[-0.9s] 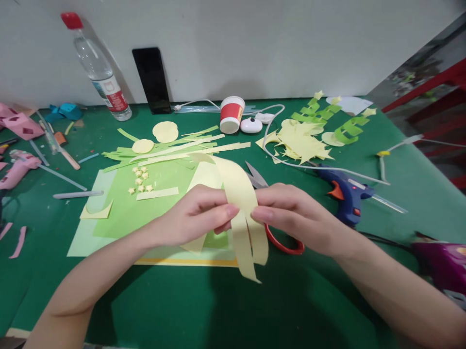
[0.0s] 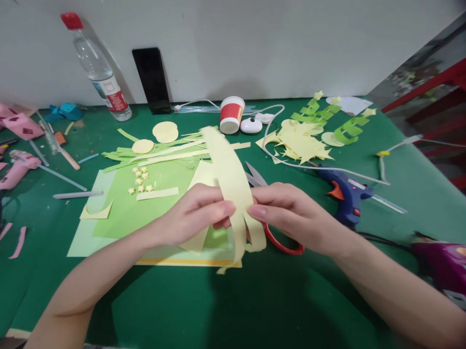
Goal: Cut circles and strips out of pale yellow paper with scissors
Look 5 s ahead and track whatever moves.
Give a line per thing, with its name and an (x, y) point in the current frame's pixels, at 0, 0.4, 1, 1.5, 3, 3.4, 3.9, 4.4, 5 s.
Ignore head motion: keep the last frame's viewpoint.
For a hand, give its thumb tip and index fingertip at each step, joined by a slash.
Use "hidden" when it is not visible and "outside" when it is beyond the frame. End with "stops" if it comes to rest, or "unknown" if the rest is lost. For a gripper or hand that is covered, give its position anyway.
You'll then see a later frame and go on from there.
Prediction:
narrow pale yellow paper strip: (239, 198) (245, 194) (240, 209) (243, 217) (246, 225) (242, 225) (239, 236) (235, 245) (240, 253)
left hand: (238, 206)/(216, 228) (239, 213)/(213, 232) (240, 213)/(210, 235) (244, 214)/(218, 239) (248, 219)/(216, 240) (244, 216)/(219, 239) (243, 210)/(219, 235) (243, 208)/(215, 234) (244, 217)/(211, 234)
right hand: (238, 208)/(258, 237) (239, 211)/(259, 241) (238, 217)/(260, 251) (239, 211)/(255, 242) (244, 217)/(265, 255) (243, 218)/(262, 244) (238, 218)/(263, 241) (239, 222)/(262, 250) (242, 225)/(266, 258)

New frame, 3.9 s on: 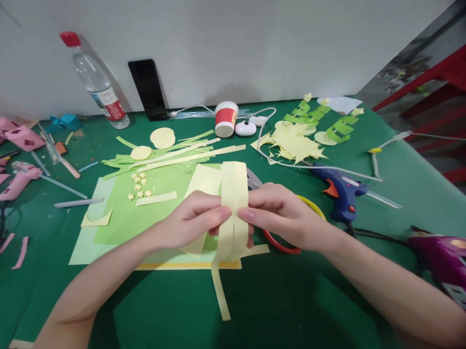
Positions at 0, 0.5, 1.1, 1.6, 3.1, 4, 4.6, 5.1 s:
narrow pale yellow paper strip: (234, 238) (230, 246) (235, 254) (231, 254) (228, 259) (198, 144) (193, 154) (193, 154)
wide pale yellow paper rectangle: (203, 183) (203, 183) (203, 183) (203, 183) (203, 183) (203, 183) (203, 183) (192, 220)
left hand: (236, 212)/(215, 237) (235, 211)/(211, 237) (237, 219)/(207, 237) (236, 218)/(208, 240) (241, 217)/(222, 243) (139, 166)/(139, 181) (181, 193)/(176, 197) (191, 217)/(187, 217)
right hand: (231, 220)/(256, 242) (231, 224)/(255, 250) (236, 227)/(259, 258) (233, 221)/(260, 251) (230, 227)/(244, 222) (253, 128)/(253, 132) (212, 164)/(213, 156) (207, 177)/(207, 169)

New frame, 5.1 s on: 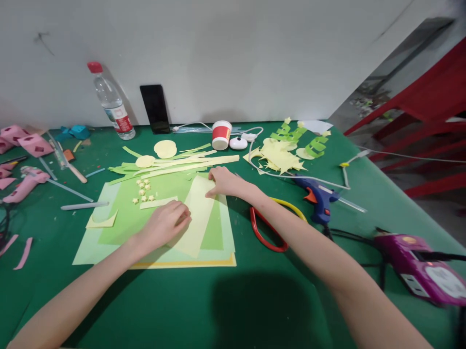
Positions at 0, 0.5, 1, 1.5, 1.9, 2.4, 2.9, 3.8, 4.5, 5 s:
wide pale yellow paper rectangle: (197, 213) (196, 210) (196, 213) (230, 137) (215, 173) (216, 200) (212, 201) (220, 195) (211, 208) (209, 211)
left hand: (192, 218)/(189, 219) (195, 246)/(200, 240) (194, 241)/(194, 222) (191, 236)/(193, 230) unknown
right hand: (207, 184)/(206, 177) (219, 198)/(217, 189) (214, 199)/(214, 190) (252, 138)/(249, 138) (256, 148)/(254, 141) (234, 172)/(237, 175) (224, 183)/(233, 188) (231, 184)/(245, 193) (232, 192)/(237, 203) (229, 199)/(236, 207)

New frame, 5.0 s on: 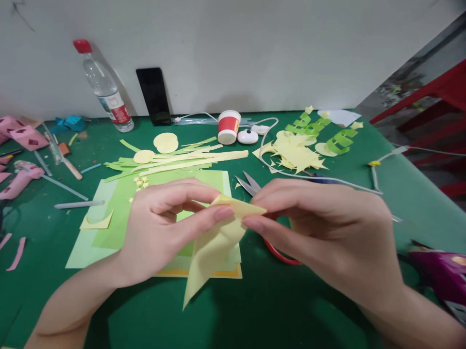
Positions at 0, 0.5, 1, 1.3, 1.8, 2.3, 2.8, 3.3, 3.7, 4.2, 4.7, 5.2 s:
wide pale yellow paper rectangle: (212, 245) (210, 265) (210, 266) (212, 265) (224, 259) (217, 238) (201, 228) (189, 264) (180, 276) (183, 271) (222, 224) (214, 237)
left hand: (229, 213)/(233, 214) (231, 214)/(231, 217) (236, 213)/(231, 216) (236, 213)/(232, 216) (226, 200)/(230, 207) (228, 194)/(230, 202) (225, 191)/(221, 201) (235, 220)/(214, 240) (236, 234)/(225, 253) (233, 225)/(221, 242) (221, 218)/(209, 233) (221, 224)/(207, 238)
right hand: (240, 220)/(250, 234) (242, 220)/(249, 237) (243, 218)/(248, 236) (242, 216)/(250, 236) (253, 195)/(269, 215) (262, 180)/(278, 196) (256, 193)/(280, 206) (235, 217)/(234, 226) (256, 225)/(255, 242) (262, 200)/(261, 207) (268, 193)/(278, 206) (232, 212)/(230, 227)

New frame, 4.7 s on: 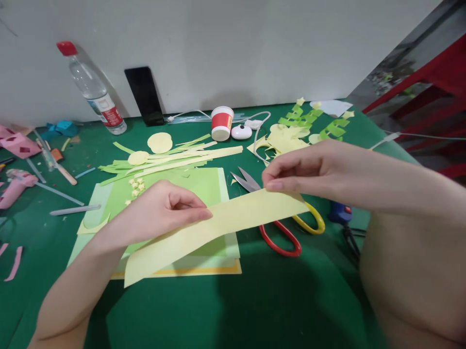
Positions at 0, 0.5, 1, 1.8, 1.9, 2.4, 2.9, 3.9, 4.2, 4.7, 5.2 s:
wide pale yellow paper rectangle: (216, 222) (209, 235) (240, 218) (248, 225) (248, 223) (247, 214) (227, 219) (228, 200) (245, 208) (215, 199) (192, 184)
left hand: (214, 216)/(204, 231) (216, 221)/(203, 237) (206, 221)/(196, 236) (184, 212)/(184, 233) (179, 208)/(180, 228) (162, 182)/(196, 183) (217, 209)/(218, 213) (214, 203)/(212, 206) (220, 211)/(217, 219) (169, 198)/(168, 207) (169, 189)/(168, 191)
right hand: (259, 188)/(270, 200) (225, 209)/(224, 224) (248, 199)/(256, 211) (244, 204)/(254, 221) (240, 202)/(247, 219) (248, 200)/(248, 215) (233, 205)/(229, 218) (238, 193)/(234, 200) (228, 202)/(224, 214) (260, 185)/(270, 199) (279, 158)/(266, 156)

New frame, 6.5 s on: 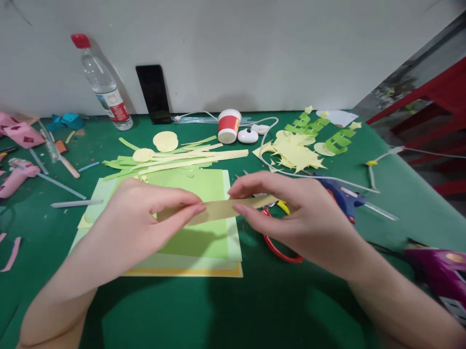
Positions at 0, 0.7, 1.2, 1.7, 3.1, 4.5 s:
wide pale yellow paper rectangle: (217, 209) (228, 223) (215, 202) (199, 190) hidden (230, 204)
left hand: (201, 211)/(197, 218) (216, 219)/(212, 229) (153, 194)/(146, 183) (186, 192)/(188, 192) (182, 173)/(181, 177) (216, 217)/(209, 196)
right hand: (236, 203)/(230, 200) (236, 215)/(237, 226) (285, 195)/(293, 212) (272, 184)/(262, 155) unknown

